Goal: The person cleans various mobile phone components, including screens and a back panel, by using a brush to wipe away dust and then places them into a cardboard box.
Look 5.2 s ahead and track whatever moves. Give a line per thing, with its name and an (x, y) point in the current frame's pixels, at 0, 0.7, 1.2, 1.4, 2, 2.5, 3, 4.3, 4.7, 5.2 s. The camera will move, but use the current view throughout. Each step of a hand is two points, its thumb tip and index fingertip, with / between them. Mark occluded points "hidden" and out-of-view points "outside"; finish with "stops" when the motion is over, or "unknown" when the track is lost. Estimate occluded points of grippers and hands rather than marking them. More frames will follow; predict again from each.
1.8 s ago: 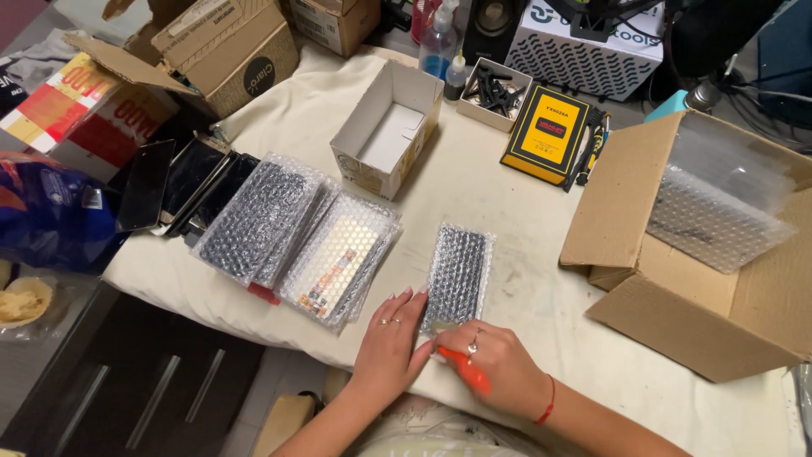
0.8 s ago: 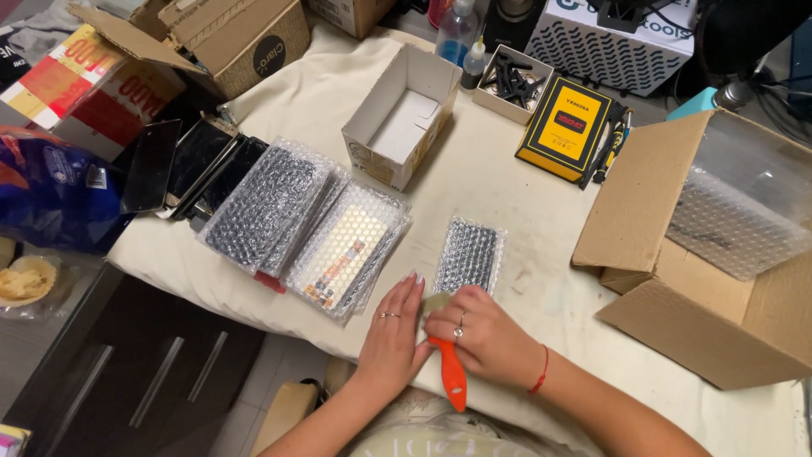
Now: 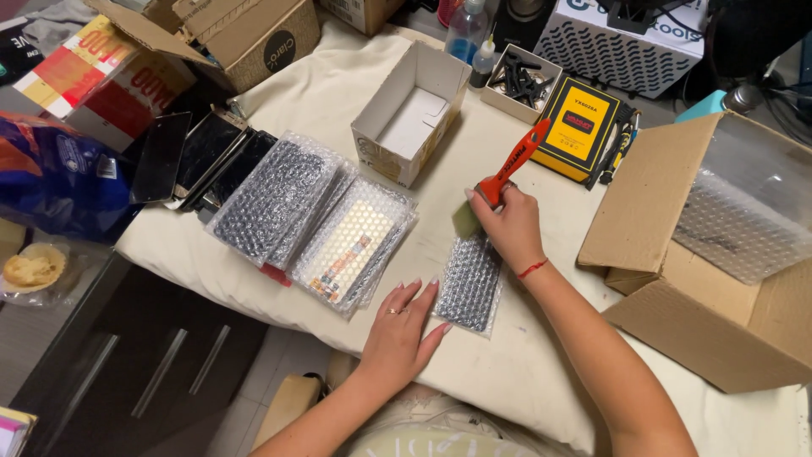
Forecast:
orange-handled brush: (499, 180) (467, 354) (498, 364) (522, 342) (549, 208) (491, 325) (528, 196) (547, 189) (523, 245) (503, 365)
left hand: (447, 326)/(435, 286) (436, 329)/(429, 281) (457, 348)/(455, 295) (459, 341)/(459, 305) (459, 338)/(458, 307) (455, 339)/(447, 313) (467, 328)/(446, 300) (491, 330)/(483, 278) (484, 338)/(461, 279) (484, 336)/(464, 284)
right hand: (469, 193)/(488, 211) (438, 340)/(436, 329) (459, 341)/(459, 333) (491, 343)/(491, 331) (520, 212)/(527, 208) (467, 331)/(465, 322) (503, 198)/(501, 193) (519, 201)/(521, 194) (514, 248)/(509, 238) (493, 355)/(504, 362)

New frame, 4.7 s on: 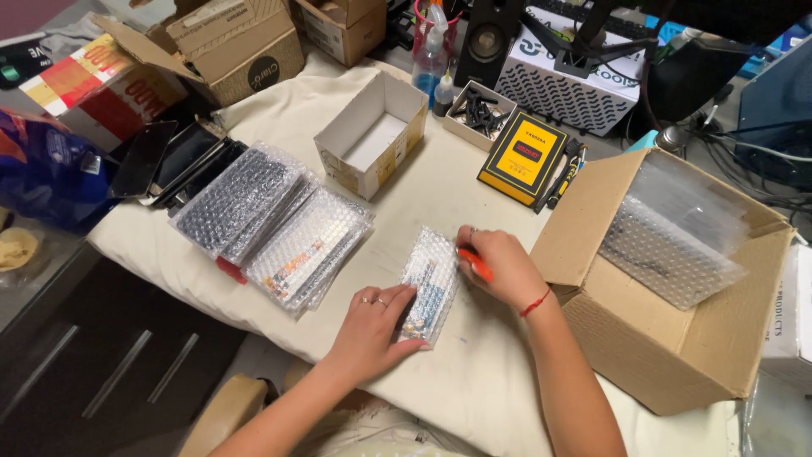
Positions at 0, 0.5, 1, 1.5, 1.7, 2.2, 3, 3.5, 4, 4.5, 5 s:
orange-handled brush: (473, 259) (446, 373) (481, 261) (473, 227) (454, 294) (455, 280) (425, 306) (454, 244) (424, 262) (431, 332) (487, 311)
left hand: (431, 346)/(414, 289) (430, 344)/(415, 292) (428, 343)/(413, 297) (407, 335)/(409, 289) (409, 333)/(405, 280) (410, 330)/(403, 276) (408, 324)/(407, 287) (407, 328)/(402, 274) (406, 327)/(390, 263) (404, 345)/(412, 292) (408, 331)/(414, 302)
right hand: (464, 261)/(461, 252) (437, 363)/(447, 370) (449, 279)/(452, 275) (462, 228)/(455, 228) (437, 281)/(433, 272) (422, 298)/(422, 293) (409, 293)/(408, 283) (423, 259)/(425, 249) (408, 261)/(404, 253) (393, 332)/(389, 321) (451, 316)/(455, 318)

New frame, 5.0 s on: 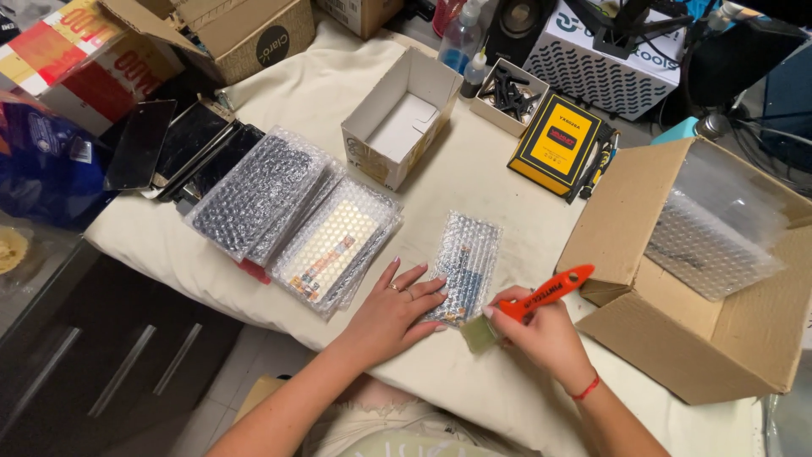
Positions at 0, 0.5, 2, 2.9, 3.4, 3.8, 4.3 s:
orange-handled brush: (525, 306) (537, 221) (550, 257) (511, 273) (480, 254) (498, 178) (496, 214)
phone screen in bubble wrap: (464, 270) (464, 270) (456, 266) (455, 284) (451, 286) (456, 282) (453, 277)
left hand: (443, 327)/(446, 296) (443, 326)/(442, 299) (470, 281)/(440, 255) (458, 347)/(429, 270) (457, 349)/(421, 269) (462, 317)/(421, 263) (459, 276)/(443, 267)
right hand: (488, 311)/(490, 312) (507, 210)/(509, 203) (526, 231)/(538, 217) (480, 263)/(483, 251) (446, 264)/(446, 252) (496, 195)/(506, 204) (497, 230)/(511, 211)

